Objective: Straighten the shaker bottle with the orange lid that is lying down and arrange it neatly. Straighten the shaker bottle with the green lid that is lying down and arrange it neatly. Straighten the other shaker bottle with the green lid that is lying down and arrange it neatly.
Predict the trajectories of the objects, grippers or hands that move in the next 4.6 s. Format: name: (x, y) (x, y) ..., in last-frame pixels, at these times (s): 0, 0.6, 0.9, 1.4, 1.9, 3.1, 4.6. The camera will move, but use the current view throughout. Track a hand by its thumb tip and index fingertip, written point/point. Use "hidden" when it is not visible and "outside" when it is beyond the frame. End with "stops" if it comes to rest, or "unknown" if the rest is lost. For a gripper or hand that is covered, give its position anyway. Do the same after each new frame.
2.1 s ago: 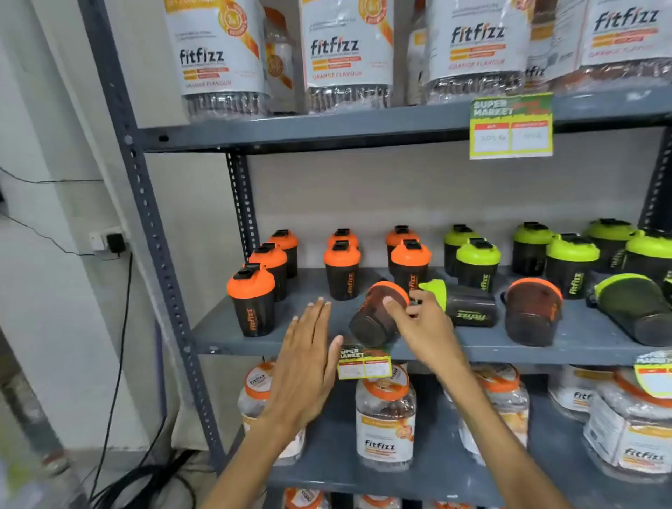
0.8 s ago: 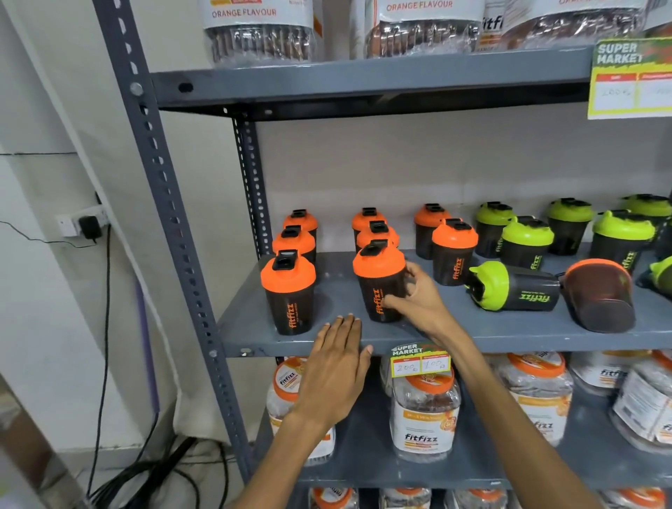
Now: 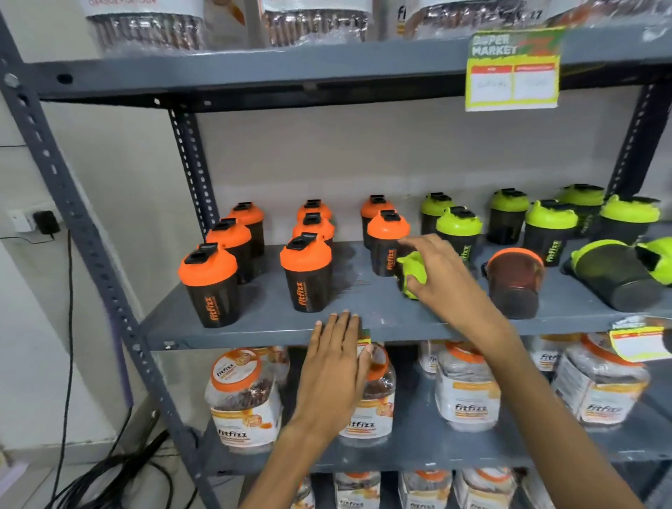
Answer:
black shaker bottle with green lid: (433, 277) (426, 278) (440, 262) (455, 264) stops
black shaker bottle with orange lid: (514, 282) (514, 282) (514, 282) (514, 282) (510, 283) (392, 267) (391, 268)
left hand: (366, 345)/(354, 316) (414, 324)/(395, 306) (413, 324)/(395, 305) (414, 324)/(396, 303) (415, 325)/(396, 306) (363, 328)/(351, 306) (578, 306)/(535, 294)
right hand: (410, 281)/(401, 241) (432, 293)/(410, 250) (439, 276)/(443, 223) (450, 268)/(474, 228) (514, 252)/(534, 273) (376, 273)/(413, 240) (637, 258)/(655, 267)

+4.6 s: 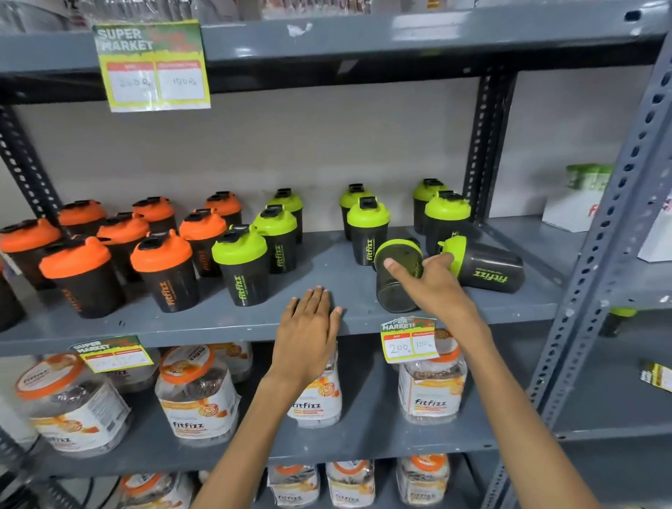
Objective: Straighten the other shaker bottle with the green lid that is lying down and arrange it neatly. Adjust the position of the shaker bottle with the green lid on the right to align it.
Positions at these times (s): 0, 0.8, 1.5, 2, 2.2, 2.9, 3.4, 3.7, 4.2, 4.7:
black shaker bottle with green lid: (398, 275) (379, 245) (370, 258) (370, 258) (370, 258) (370, 258) (370, 258) (369, 254) (386, 255) (381, 258)
black shaker bottle with green lid: (483, 265) (483, 265) (483, 265) (476, 264) (469, 259) (464, 252) (468, 250) (463, 248) (473, 251) (472, 253)
left hand: (337, 308)/(326, 294) (336, 309)/(326, 295) (337, 309)/(327, 295) (336, 309)/(326, 296) (336, 309)/(327, 296) (338, 308)/(328, 294) (409, 268)/(342, 268) (400, 265)/(343, 260) (409, 274)/(365, 247) (407, 275)/(359, 254)
right hand: (387, 260)/(424, 268) (363, 263)/(390, 237) (393, 287)/(405, 246) (463, 286)/(471, 230) (457, 281)/(463, 230) (449, 263)/(489, 230) (445, 276)/(509, 252) (440, 273)/(494, 252) (453, 276)/(495, 254) (451, 278)/(494, 256)

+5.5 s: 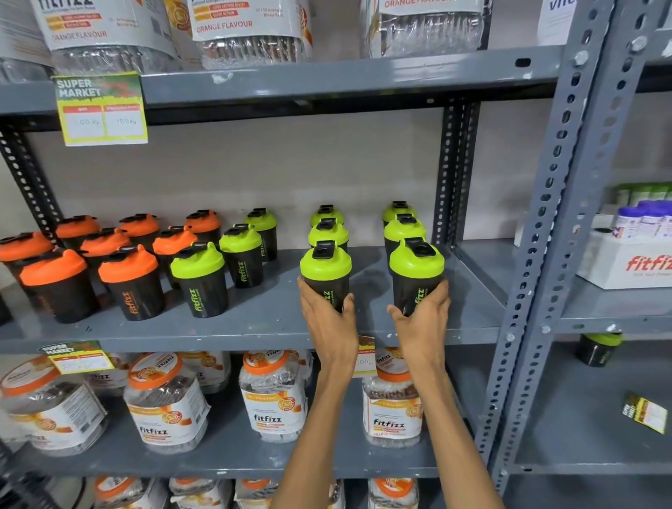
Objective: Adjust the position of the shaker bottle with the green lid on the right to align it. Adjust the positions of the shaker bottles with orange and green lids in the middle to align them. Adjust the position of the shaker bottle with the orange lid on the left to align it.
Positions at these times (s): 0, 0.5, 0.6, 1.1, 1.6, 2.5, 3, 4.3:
black shaker bottle with green lid: (201, 279) (201, 279) (201, 279) (201, 279) (201, 277) (215, 284) (207, 286) (131, 289)
black shaker bottle with orange lid: (133, 282) (133, 282) (133, 282) (133, 282) (129, 280) (136, 287) (129, 290) (108, 293)
left hand: (352, 296)/(304, 275) (298, 349)/(266, 315) (259, 357)/(229, 324) (141, 306)/(84, 295) (143, 305)/(103, 281) (154, 311)/(114, 285) (153, 314)/(96, 290) outside
right hand: (393, 307)/(445, 279) (396, 339)/(414, 315) (352, 345)/(362, 324) (180, 304)/(230, 277) (179, 300)/(219, 283) (193, 308)/(229, 291) (186, 315)/(240, 283) (30, 306)/(74, 283)

